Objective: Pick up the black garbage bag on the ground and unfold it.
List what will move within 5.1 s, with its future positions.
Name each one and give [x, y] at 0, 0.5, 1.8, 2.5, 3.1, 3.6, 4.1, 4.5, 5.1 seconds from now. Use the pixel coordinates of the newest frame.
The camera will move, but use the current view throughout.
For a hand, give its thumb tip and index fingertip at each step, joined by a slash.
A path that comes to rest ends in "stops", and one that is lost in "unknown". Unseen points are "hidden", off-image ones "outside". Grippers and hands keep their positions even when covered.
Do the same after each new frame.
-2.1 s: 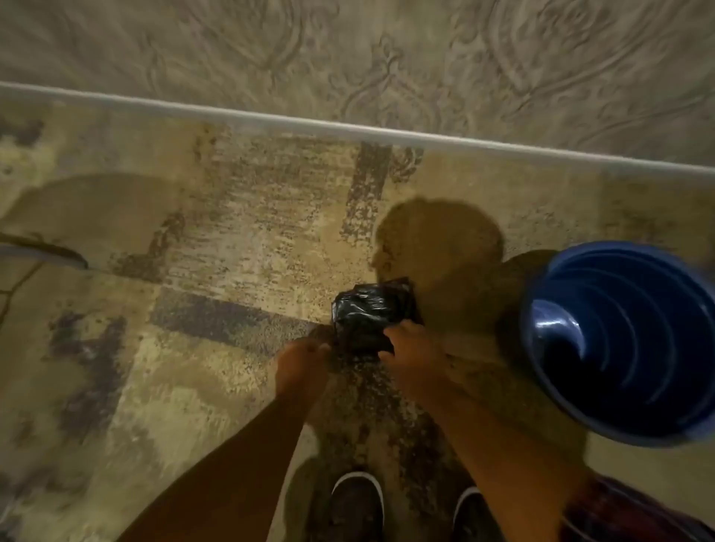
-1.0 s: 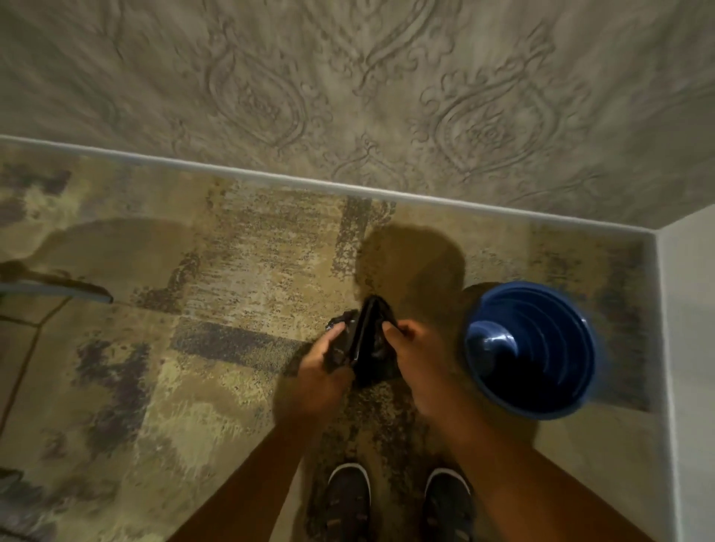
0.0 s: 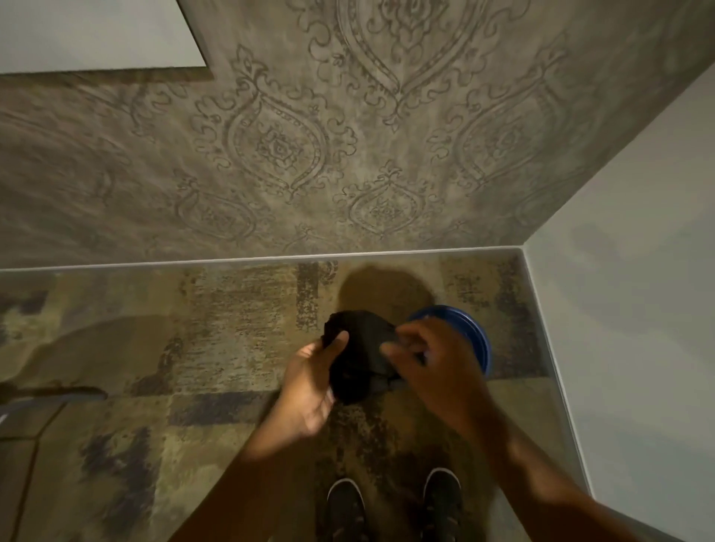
black garbage bag: [360, 354] [382, 376] [409, 354] [405, 350] [421, 336] [426, 357] [447, 356] [476, 365] [486, 360]
left hand: [345, 336]/[353, 333] [359, 327]/[375, 345] [396, 345]/[401, 342] [360, 345]/[363, 345] [374, 318]/[388, 320] [376, 321]/[389, 325] [351, 340]/[358, 331] [403, 298]/[410, 301] [389, 311]/[395, 298]
right hand: [385, 343]/[395, 329] [405, 343]/[397, 344] [409, 391]/[419, 376] [441, 342]/[442, 367] [423, 334]/[482, 279] [439, 296]/[445, 320] [501, 284]/[504, 311] [540, 315]/[539, 335] [588, 313]/[576, 331]

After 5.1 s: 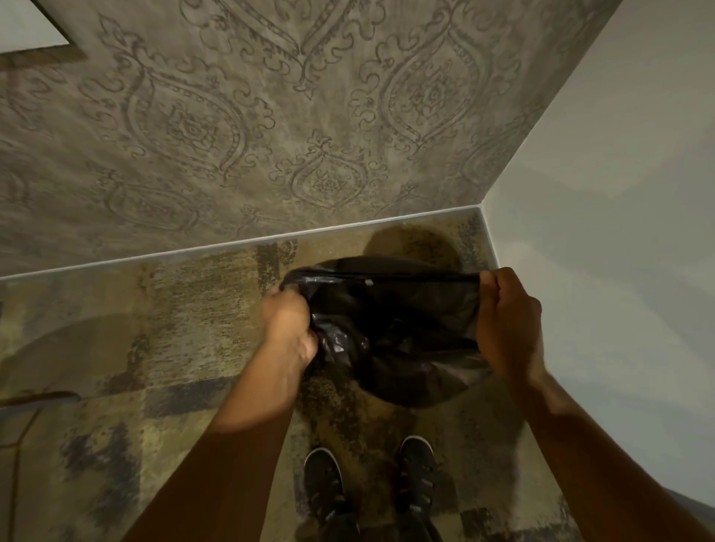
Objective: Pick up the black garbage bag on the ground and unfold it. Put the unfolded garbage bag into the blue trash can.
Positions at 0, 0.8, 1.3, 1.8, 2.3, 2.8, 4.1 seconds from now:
black garbage bag: [397, 330] [404, 357] [427, 326] [417, 345] [406, 332] [398, 310] [398, 319]
left hand: [304, 291]/[311, 277] [319, 316]/[323, 322] [332, 288]/[335, 290] [343, 321]/[344, 329] [353, 302]/[360, 310] [345, 277]/[360, 282] [338, 324]/[343, 321]
right hand: [488, 274]/[478, 293] [489, 310]/[484, 325] [534, 291]/[524, 302] [494, 315]/[491, 323] [477, 284]/[476, 302] [449, 272]/[452, 285] [458, 336]/[446, 332]

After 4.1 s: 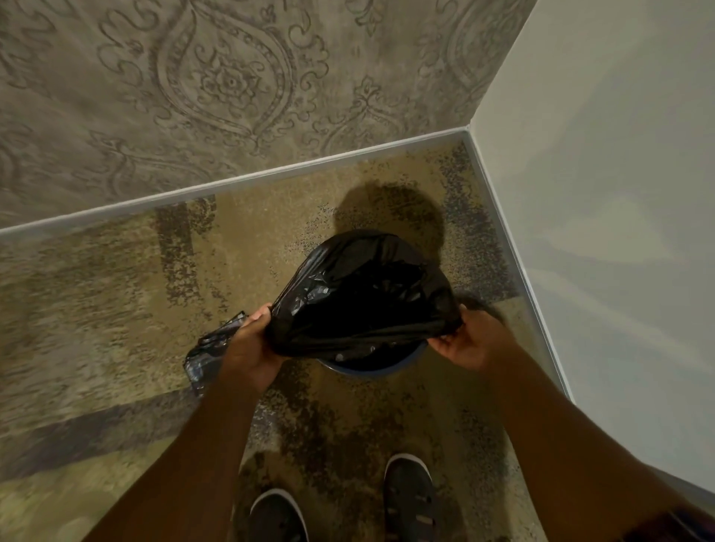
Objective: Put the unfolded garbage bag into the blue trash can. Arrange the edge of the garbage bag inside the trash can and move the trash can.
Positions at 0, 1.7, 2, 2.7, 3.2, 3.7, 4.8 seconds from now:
black garbage bag: [364, 297] [360, 303] [359, 301] [360, 300] [360, 301] [365, 301] [377, 358]
blue trash can: [371, 324] [371, 324] [371, 324] [371, 324] [371, 324] [371, 324] [353, 360]
left hand: [268, 315]/[279, 308] [274, 278]/[280, 293] [292, 279]/[290, 295] [297, 288]/[302, 288] [297, 311]/[306, 309] [293, 332]/[282, 335] [308, 366]/[307, 365]
right hand: [457, 313]/[438, 309] [412, 347]/[405, 338] [419, 342]/[407, 341] [405, 253]/[412, 236] [420, 260]/[420, 255] [467, 304]/[465, 306] [390, 275]/[391, 288]

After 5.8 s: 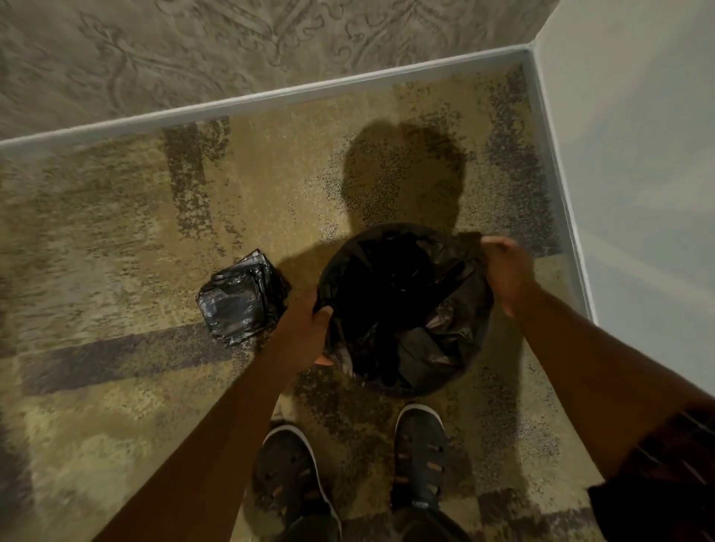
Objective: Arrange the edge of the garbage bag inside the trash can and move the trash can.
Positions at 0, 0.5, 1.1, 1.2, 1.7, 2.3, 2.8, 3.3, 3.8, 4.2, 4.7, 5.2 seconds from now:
black garbage bag: [404, 310] [403, 308] [403, 305] [406, 305] [408, 304] [404, 304] [400, 307] [401, 305] [402, 309] [406, 303] [468, 203] [476, 126]
blue trash can: [404, 311] [402, 309] [403, 307] [407, 307] [410, 305] [406, 305] [400, 308] [399, 306] [398, 310] [398, 307] [453, 214] [465, 143]
left hand: [327, 305]/[325, 286] [326, 304]/[321, 284] [328, 304]/[329, 289] [327, 303]/[330, 288] [329, 303]/[326, 282] [330, 305]/[326, 282] [328, 304]/[332, 281] [325, 297]/[314, 283] [335, 317]/[335, 303] [340, 332]/[333, 305] [404, 214]/[403, 199] [414, 142]/[415, 115]
right hand: [482, 243]/[472, 250] [489, 284]/[484, 278] [375, 331]/[371, 293] [373, 332]/[368, 294] [377, 322]/[376, 296] [373, 310]/[378, 296] [462, 241]/[450, 252] [500, 356]/[499, 349] [482, 349]/[472, 365] [471, 355]/[479, 361] [541, 246]/[546, 250] [540, 166]/[538, 172]

